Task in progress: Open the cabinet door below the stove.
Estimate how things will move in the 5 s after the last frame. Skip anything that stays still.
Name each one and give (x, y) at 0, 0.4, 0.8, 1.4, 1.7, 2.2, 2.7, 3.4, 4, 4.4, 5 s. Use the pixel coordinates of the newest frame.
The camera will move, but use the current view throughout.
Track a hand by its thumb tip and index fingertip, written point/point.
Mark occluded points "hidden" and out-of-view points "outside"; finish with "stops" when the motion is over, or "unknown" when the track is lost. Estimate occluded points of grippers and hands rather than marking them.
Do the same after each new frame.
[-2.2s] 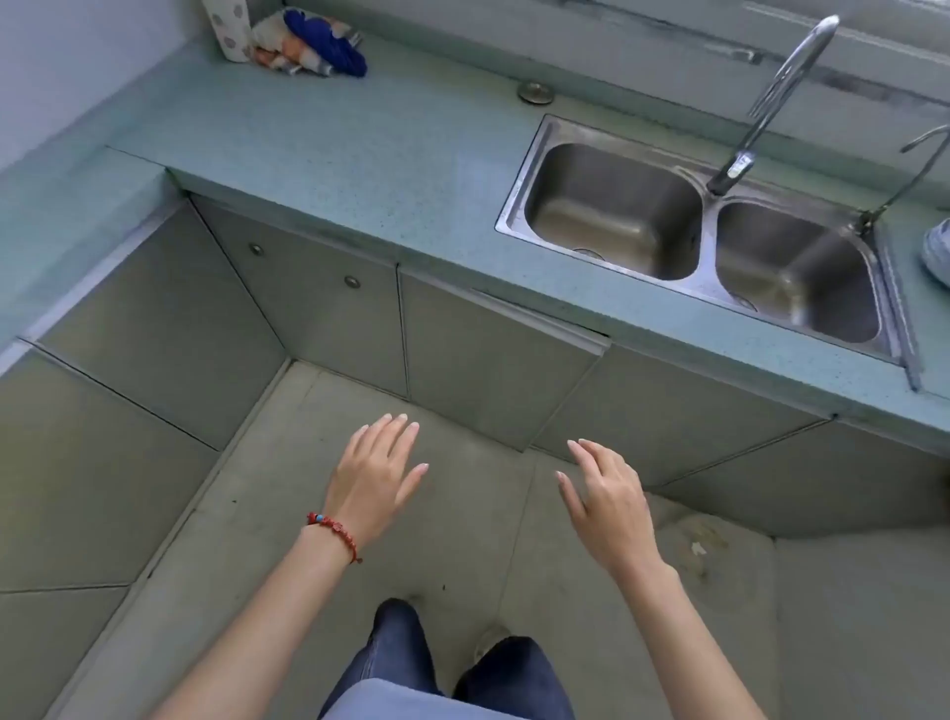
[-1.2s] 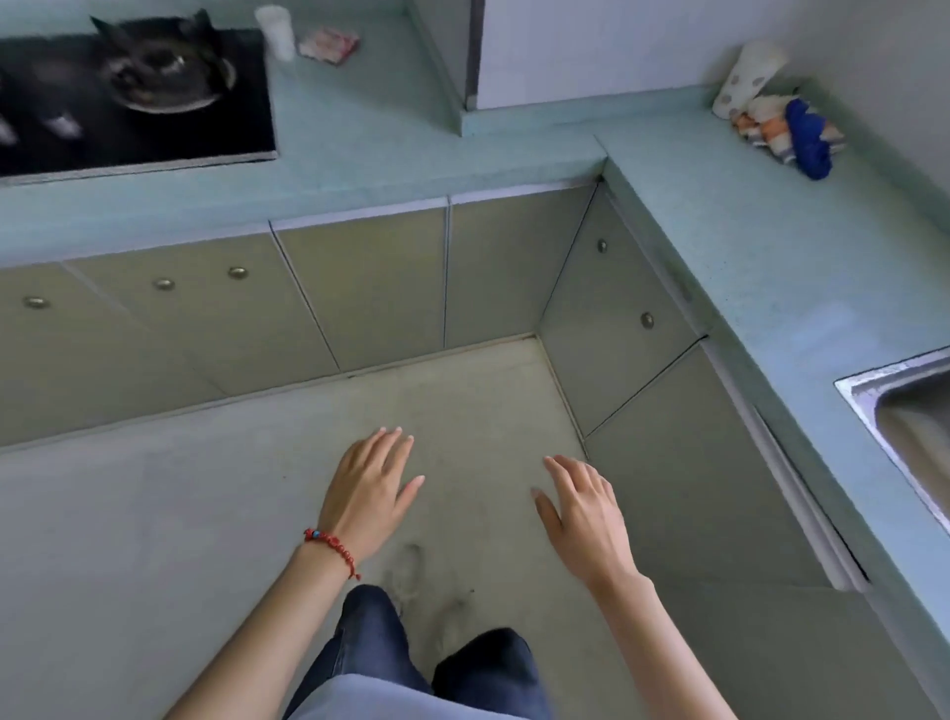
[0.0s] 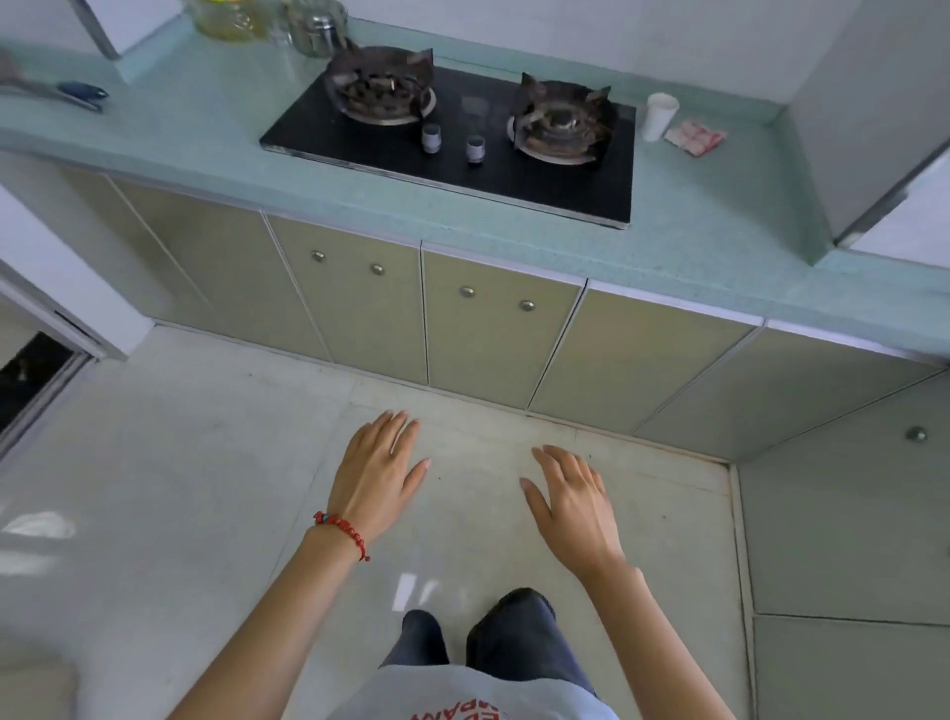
left-hinged olive cabinet door: (361, 304) (361, 304) (361, 304) (361, 304) (361, 304) (352, 301) (350, 299) (340, 306) (327, 301) (317, 299) (311, 321)
right-hinged olive cabinet door: (493, 334) (493, 334) (493, 334) (493, 334) (493, 334) (503, 323) (506, 323) (520, 332) (522, 349) (523, 354) (528, 372)
left hand: (426, 439)/(407, 441) (412, 347)/(396, 363) (410, 289)/(397, 291) (398, 268)/(393, 272) (396, 255)/(395, 252) (404, 237)/(407, 230) (405, 244)/(408, 232) (388, 269)/(390, 274) (377, 282)/(364, 279) (355, 295)/(345, 293) (317, 312)/(311, 315)
right hand: (528, 478)/(536, 459) (488, 379)/(498, 369) (465, 299)/(473, 302) (433, 267)/(445, 271) (435, 261)/(438, 263) (434, 247)/(434, 236) (427, 249)/(432, 240) (424, 278)/(422, 277) (426, 301)/(432, 309) (433, 321)/(440, 331) (460, 359)/(474, 365)

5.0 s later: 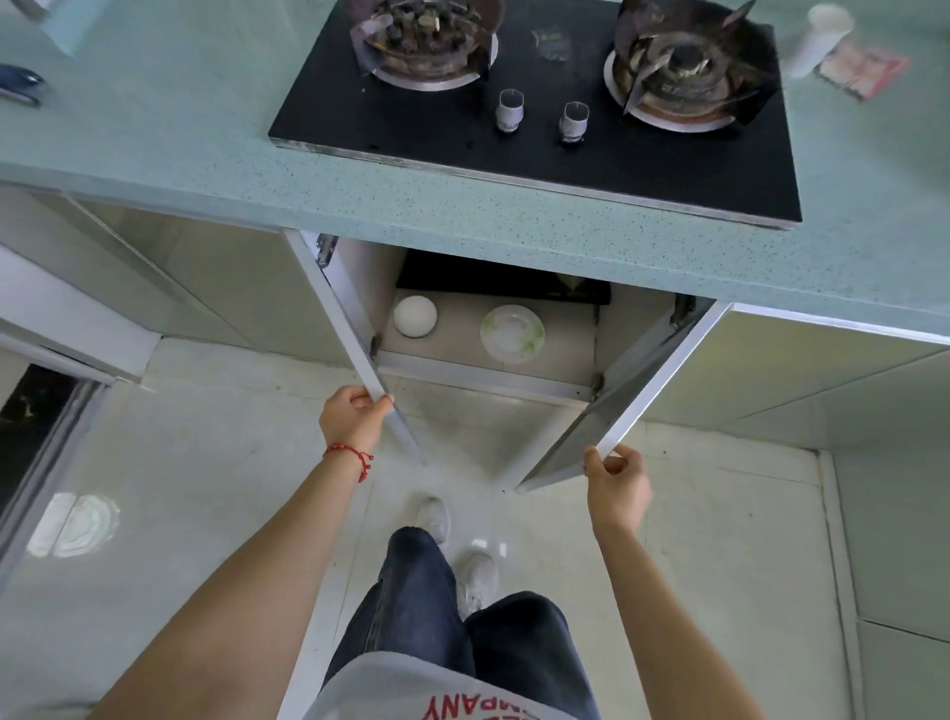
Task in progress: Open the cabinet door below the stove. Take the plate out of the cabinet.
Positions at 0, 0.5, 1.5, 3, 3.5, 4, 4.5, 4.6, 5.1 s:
left-hinged olive cabinet door: (353, 353) (342, 357) (383, 369) stops
right-hinged olive cabinet door: (626, 401) (632, 428) (643, 422) stops
left hand: (390, 395)/(381, 395) (334, 418)/(335, 421) (332, 492)/(325, 464) (480, 361)/(471, 337) (485, 349)/(474, 337) (489, 347)/(479, 329) (488, 346)/(476, 345) (488, 347)/(476, 344) (486, 339)/(475, 331)
right hand: (591, 447)/(605, 448) (647, 490)/(659, 488) (518, 525)/(535, 504) (560, 364)/(573, 350) (552, 356)/(563, 343) (537, 358)/(544, 352) (534, 353)/(539, 354) (533, 350)/(540, 349) (531, 346)/(540, 344)

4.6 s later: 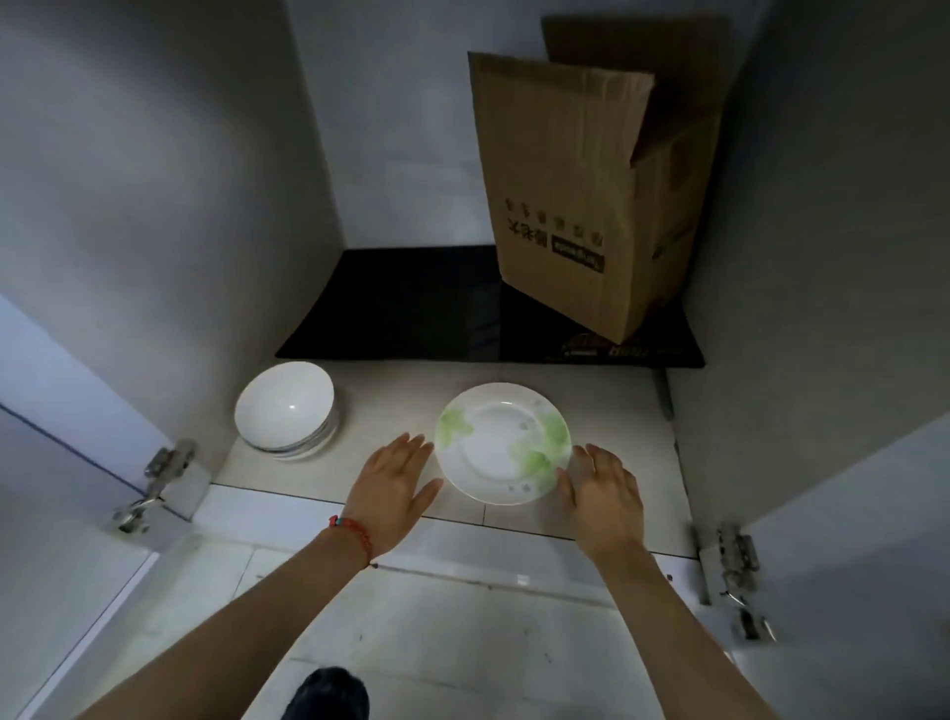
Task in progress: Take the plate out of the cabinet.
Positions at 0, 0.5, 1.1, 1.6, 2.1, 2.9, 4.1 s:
white plate with green flowers: (502, 442) (502, 443) (502, 450) (501, 471) (501, 472) (506, 469) (519, 454)
left hand: (444, 466)/(423, 462) (446, 448)/(428, 434) (448, 456)/(431, 427) (447, 477)/(426, 455) (446, 466)/(431, 454) (443, 470)/(447, 451) (437, 456)/(427, 441)
right hand: (562, 470)/(576, 468) (552, 464)/(570, 458) (548, 468)/(567, 464) (554, 496)/(571, 480) (554, 488)/(569, 485) (570, 478)/(573, 475) (606, 461)/(610, 456)

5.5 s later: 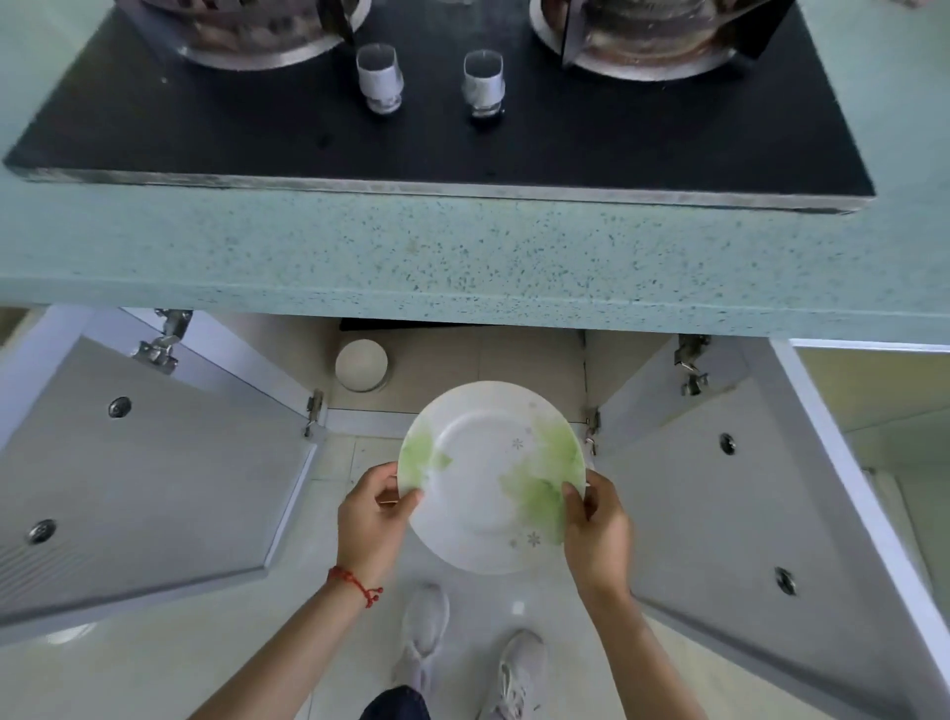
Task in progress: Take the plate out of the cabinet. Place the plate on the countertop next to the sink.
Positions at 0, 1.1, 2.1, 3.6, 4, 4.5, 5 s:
white plate with green flowers: (491, 477) outside hidden hidden hidden hidden outside
left hand: (417, 494)/(411, 471) (433, 715)/(445, 619) unknown
right hand: (570, 481)/(571, 472) outside unknown

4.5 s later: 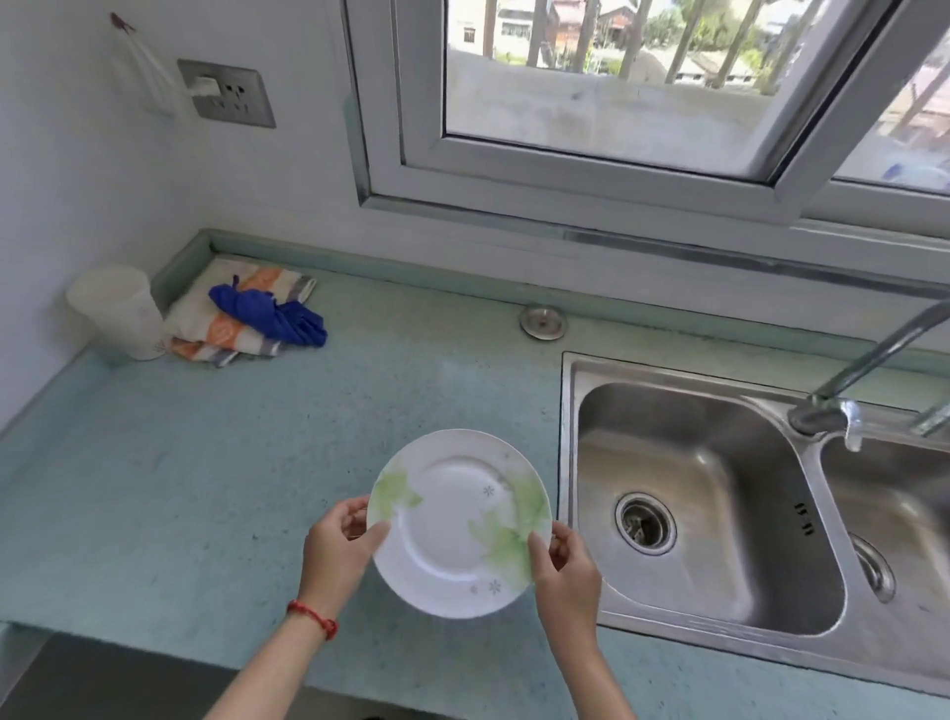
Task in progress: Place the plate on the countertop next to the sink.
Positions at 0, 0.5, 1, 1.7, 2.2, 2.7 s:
white plate with green flowers: (459, 523) (439, 461) (436, 445) stops
left hand: (386, 522)/(379, 498) (376, 467)/(367, 449) (378, 448)/(371, 434) (378, 446)/(370, 434) (374, 451)/(368, 439) (363, 473)/(356, 460)
right hand: (531, 535)/(535, 531) (502, 470)/(504, 466) (497, 453)/(502, 451) (496, 447)/(506, 444) (500, 451)/(505, 447) (495, 474)/(501, 465)

